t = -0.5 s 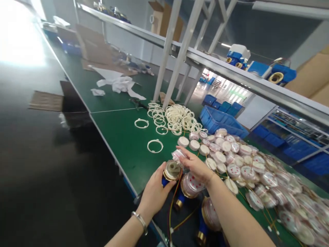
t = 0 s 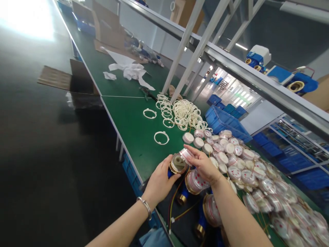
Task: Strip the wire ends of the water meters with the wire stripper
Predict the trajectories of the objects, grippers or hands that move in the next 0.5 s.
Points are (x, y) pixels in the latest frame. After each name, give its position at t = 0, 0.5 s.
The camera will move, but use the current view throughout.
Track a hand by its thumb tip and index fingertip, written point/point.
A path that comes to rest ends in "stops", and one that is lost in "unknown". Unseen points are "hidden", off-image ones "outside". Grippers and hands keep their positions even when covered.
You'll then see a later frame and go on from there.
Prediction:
right hand: (186, 158)/(184, 146) (178, 166)/(179, 149)

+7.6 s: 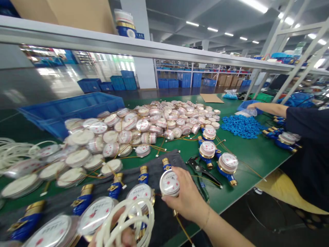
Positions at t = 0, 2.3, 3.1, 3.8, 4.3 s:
blue and brass water meter: (170, 184) (174, 197) stops
right hand: (167, 199)/(170, 169) outside outside outside (140, 191)/(142, 176)

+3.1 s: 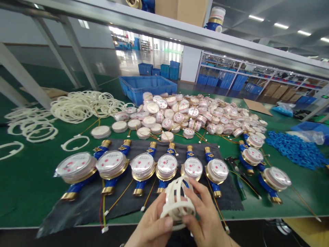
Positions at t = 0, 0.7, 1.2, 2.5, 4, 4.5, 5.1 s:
bunch of white plastic rings: (178, 202) (169, 198) (163, 199) (147, 211) (132, 222) (117, 216) (104, 224)
white plastic ring: hidden hidden hidden hidden hidden (130, 196) (131, 174)
left hand: (173, 216)/(179, 187) (161, 210)/(170, 191) (154, 210)/(161, 197) (155, 224)/(160, 219) (127, 239)/(145, 218) (113, 239)/(125, 228) (105, 243)/(114, 235)
right hand: (188, 221)/(185, 192) (189, 222)/(180, 204) (197, 154)/(198, 145) outside/(159, 193) outside/(132, 205) (143, 213)/(146, 173) (142, 157)/(141, 154)

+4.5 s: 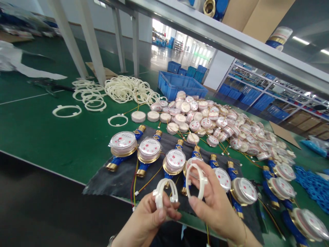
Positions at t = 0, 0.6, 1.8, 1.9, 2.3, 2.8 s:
bunch of white plastic rings: (166, 194) (154, 197) (143, 197) (141, 198) (137, 210) (110, 198)
white plastic ring: (195, 182) (172, 160) (170, 163) (166, 164) (163, 165) hidden
white plastic ring: hidden hidden hidden hidden (146, 215) (142, 153)
left hand: (168, 214)/(170, 208) (158, 214)/(160, 210) (147, 208)/(151, 202) (145, 206)/(151, 200) (132, 216)/(150, 216) (121, 211)/(131, 206)
right hand: (192, 200)/(196, 165) (179, 148)/(177, 145) (168, 180)/(174, 146) (167, 180)/(172, 150) outside/(139, 191) (136, 166)/(141, 139)

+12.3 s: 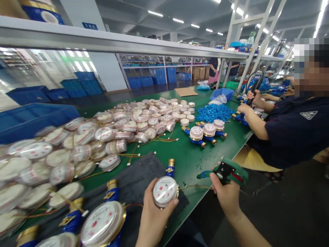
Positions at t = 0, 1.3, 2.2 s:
green and black wire stripper: hidden (213, 151) (204, 146)
left hand: (175, 195)/(157, 180) (181, 195)/(160, 177) (181, 192)/(159, 181)

